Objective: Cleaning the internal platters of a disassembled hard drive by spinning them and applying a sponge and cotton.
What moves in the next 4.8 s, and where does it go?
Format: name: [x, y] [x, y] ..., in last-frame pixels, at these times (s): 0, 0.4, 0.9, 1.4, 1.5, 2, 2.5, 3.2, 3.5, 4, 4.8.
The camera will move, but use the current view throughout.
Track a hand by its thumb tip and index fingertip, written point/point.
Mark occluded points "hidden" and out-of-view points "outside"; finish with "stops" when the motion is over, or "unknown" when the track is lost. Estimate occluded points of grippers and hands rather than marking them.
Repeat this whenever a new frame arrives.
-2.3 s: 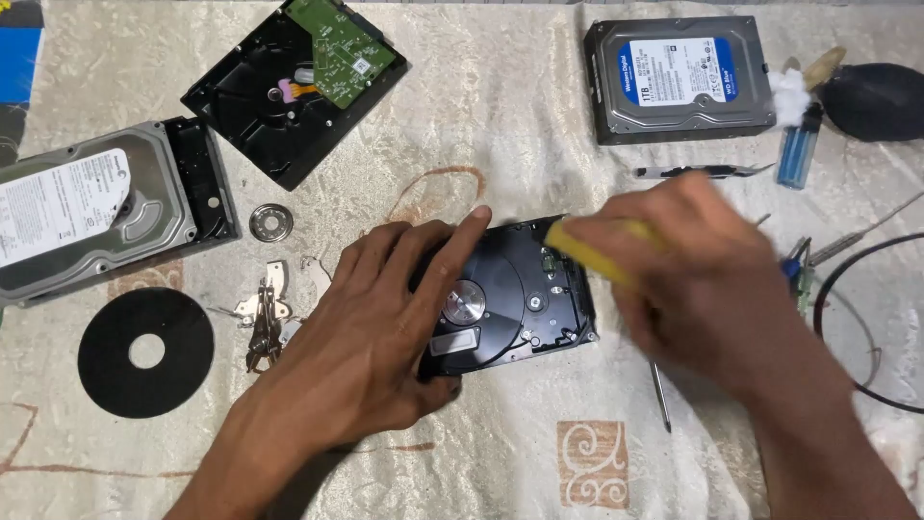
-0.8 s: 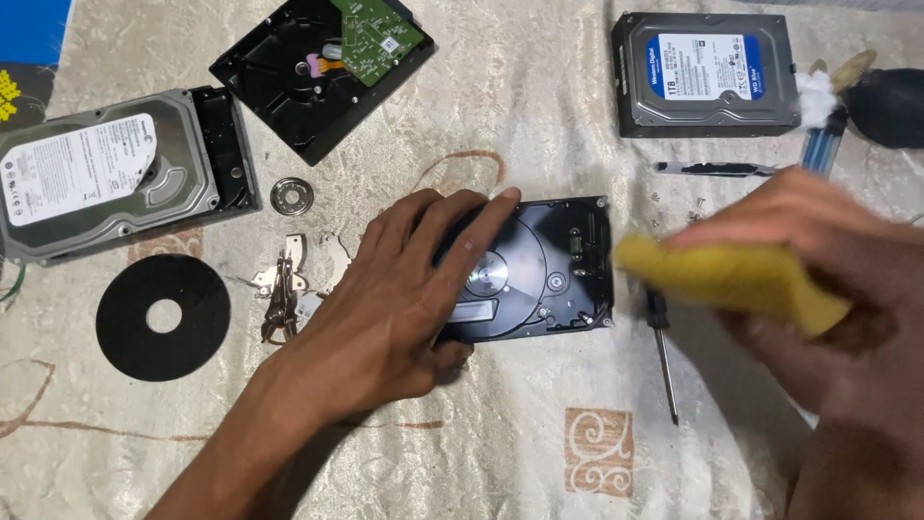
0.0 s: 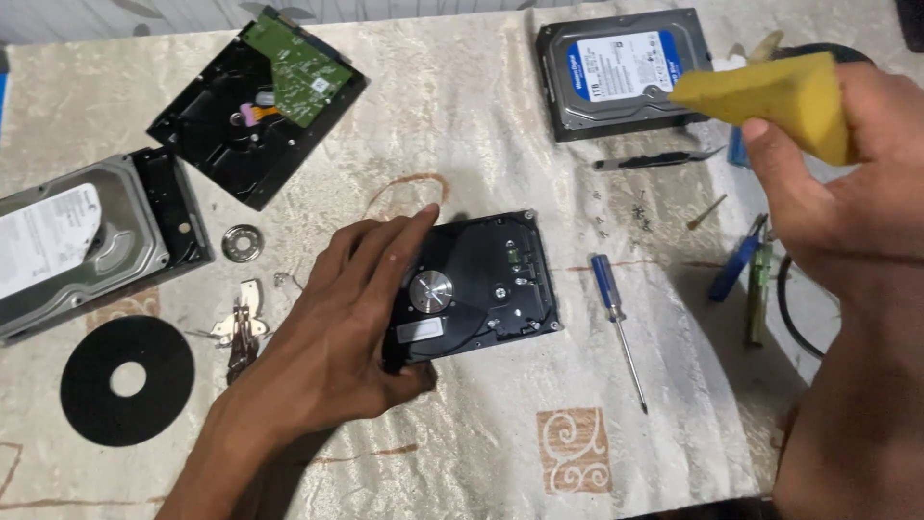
open black hard drive chassis with silver spindle: [465, 286] [465, 285] [460, 291] [486, 287] [489, 281] [487, 275] [456, 277] [464, 279] [447, 279] [451, 292] [465, 299]
yellow sponge: [772, 101] [806, 142] [871, 167] [888, 188] [887, 172] stops
left hand: [415, 369]/[434, 210] [421, 377]/[438, 214] [424, 373]/[431, 218] [443, 368]/[442, 205] [436, 369]/[439, 200] [429, 344]/[395, 190] [346, 295]/[357, 195] [381, 272]/[377, 189] [347, 273]/[341, 215] [411, 356]/[356, 200] [433, 390]/[393, 222]
right hand: [757, 113]/[776, 89] [792, 150]/[835, 124] [918, 135]/outside [898, 110]/[889, 138] [772, 172]/[803, 113] [533, 366]/[511, 214] [544, 406]/[518, 247] [557, 350]/[546, 284] [530, 279]/[522, 249] [534, 387]/[508, 225] [550, 364]/[505, 234]

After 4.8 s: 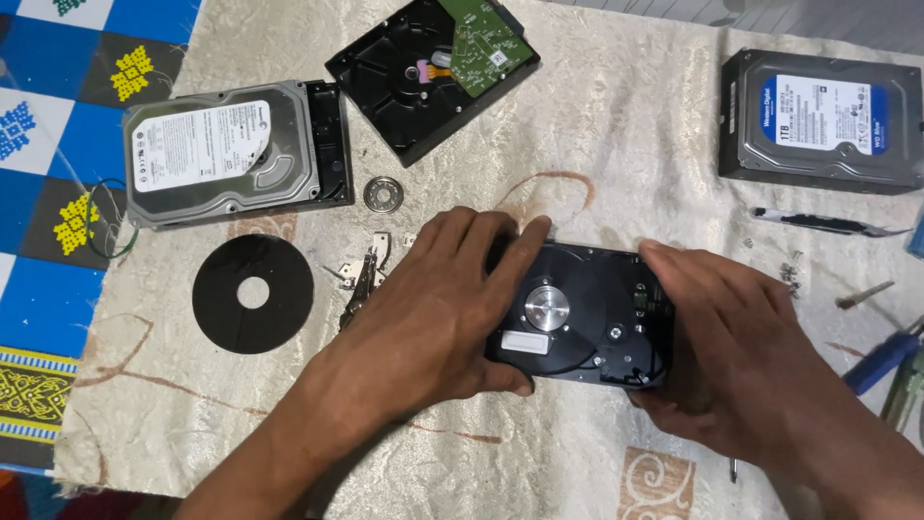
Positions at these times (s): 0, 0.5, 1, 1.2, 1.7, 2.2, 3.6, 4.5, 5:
open black hard drive chassis with silver spindle: [577, 312] [575, 312] [664, 399] stops
yellow sponge: outside outside outside outside outside outside outside outside [921, 226]
dark mirror-like hard drive platter: [253, 293] [253, 293] [253, 293] [253, 293] [256, 289] [254, 293] [596, 280] [575, 273] [583, 280]
left hand: [524, 394]/[543, 218] [558, 345]/[501, 155] [551, 293]/[558, 198] [387, 342]/[341, 188] [299, 346]/[240, 217] [304, 364]/[223, 234] [582, 357]/[651, 201] [576, 330]/[635, 204] [575, 352]/[613, 189]
right hand: [644, 403]/[648, 260] [634, 413]/[664, 245] [654, 349]/[694, 250] [677, 331]/[717, 245] [666, 321]/[704, 236] [660, 316]/[698, 243] [679, 283]/[657, 270] outside [844, 260]/[919, 186]

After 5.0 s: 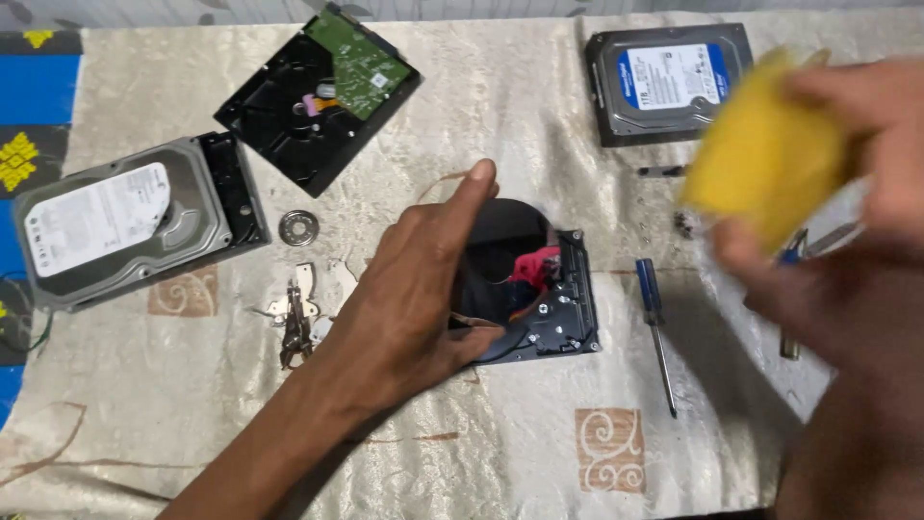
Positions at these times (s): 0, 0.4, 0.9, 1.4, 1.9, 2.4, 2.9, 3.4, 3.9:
yellow sponge: [762, 156] [511, 312] [551, 262] [559, 242] [564, 234] [592, 254] [620, 267] [615, 266] [585, 272]
dark mirror-like hard drive platter: [498, 266] [452, 243] [477, 266] [492, 276] [503, 290] [520, 299] [526, 291] [524, 284] [498, 285]
left hand: [505, 334]/[474, 178] [502, 305]/[428, 164] [510, 320]/[459, 187] [513, 323]/[486, 206] [513, 343]/[505, 221] [517, 329]/[530, 243] [522, 343]/[511, 221] [460, 266]/[458, 208] [467, 264]/[481, 255]
right hand: [719, 198]/[760, 122] [553, 341]/[498, 301] [571, 306]/[527, 248] [578, 264]/[540, 214] [570, 241]/[555, 217] [584, 266]/[578, 196] [584, 288]/[582, 260] [581, 270]/[586, 258] [571, 293]/[567, 246]

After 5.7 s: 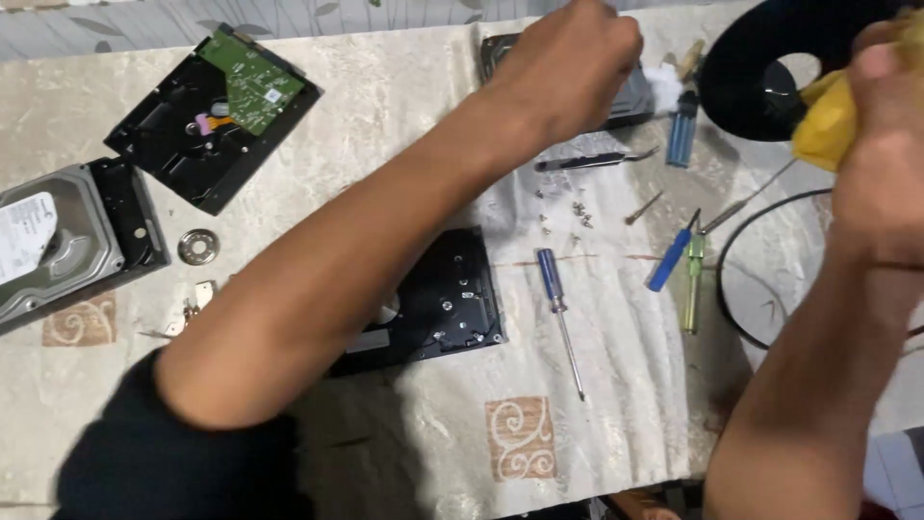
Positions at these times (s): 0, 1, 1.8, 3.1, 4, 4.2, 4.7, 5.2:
yellow sponge: hidden [577, 215] [462, 265] [508, 231] [506, 214] [486, 221] [493, 225] [441, 270]
dark mirror-like hard drive platter: hidden [503, 237] [406, 301] [425, 239] [438, 205] [418, 196] [425, 238] [417, 263]
white cotton wad: [663, 87] [406, 144] [375, 264] [338, 232] [358, 234] [341, 226] [350, 256] [360, 270]
left hand: [607, 82]/[598, 75] [414, 140]/[404, 135] [394, 268]/[386, 257] [338, 211]/[350, 215] [361, 237]/[361, 214] [345, 229]/[351, 208] [347, 247]/[353, 231] [397, 288]/[401, 274]

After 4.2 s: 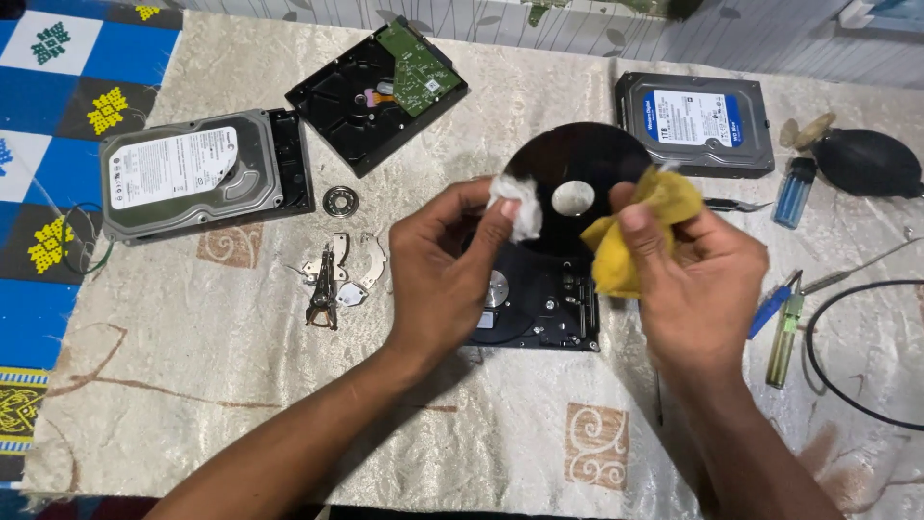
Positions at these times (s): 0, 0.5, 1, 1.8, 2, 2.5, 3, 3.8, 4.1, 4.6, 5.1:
yellow sponge: [635, 231] [649, 235] [590, 266] [608, 281] [647, 289] [623, 286] [662, 246] [671, 219] [659, 225] [611, 249] [612, 245]
dark mirror-like hard drive platter: [573, 196] [577, 234] [568, 255] [551, 290] [524, 264] [546, 268] [628, 193] [645, 162] [627, 175] [573, 207] [556, 207]
white cotton wad: [515, 207] [526, 234] [535, 247] [550, 269] [514, 232] [539, 230] [565, 250] [531, 166] [531, 156] hidden hidden
left hand: [517, 210]/[522, 193] [523, 225]/[529, 213] [540, 274]/[552, 261] [538, 260]/[547, 249] [509, 228]/[515, 222] [542, 231]/[540, 209] [560, 253]/[563, 234] [514, 156]/[515, 165] [501, 173]/[524, 101] [561, 189]/[569, 111] [558, 198]/[561, 109]
right hand: [624, 212]/[629, 188] [613, 221]/[621, 194] [566, 273]/[564, 212] [569, 287]/[587, 249] [614, 301]/[623, 256] [593, 264]/[612, 248] [679, 215]/[677, 203] [688, 193]/[684, 170] [674, 197]/[675, 170] [605, 228]/[616, 210] [613, 225]/[629, 196]

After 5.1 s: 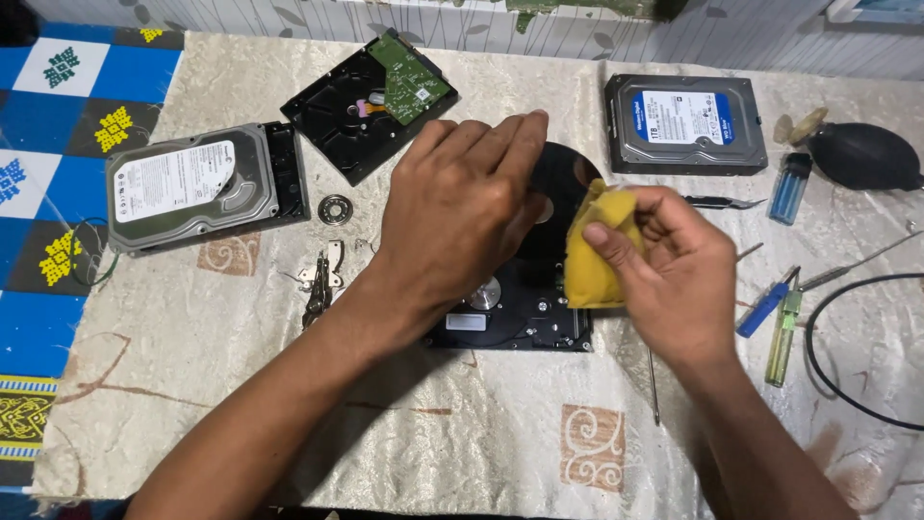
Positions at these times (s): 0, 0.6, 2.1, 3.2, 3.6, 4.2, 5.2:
yellow sponge: [599, 246] [642, 206] [657, 195] [668, 165] [666, 191] [687, 167] [677, 249]
dark mirror-like hard drive platter: [543, 209] [587, 202] [610, 130] [626, 128] [617, 130] [638, 126] [525, 108]
left hand: [545, 200]/[543, 113] [588, 152]/[590, 107] [592, 100]/[559, 96] [605, 111]/[550, 123] [622, 117]/[630, 57] [625, 109]/[554, 101] [514, 85]/[469, 69]
right hand: [600, 225]/[614, 197] [624, 192]/[642, 168] [634, 174]/[651, 194] [642, 155]/[658, 150] [654, 174]/[662, 174] [653, 158]/[677, 156] [672, 271]/[673, 198]

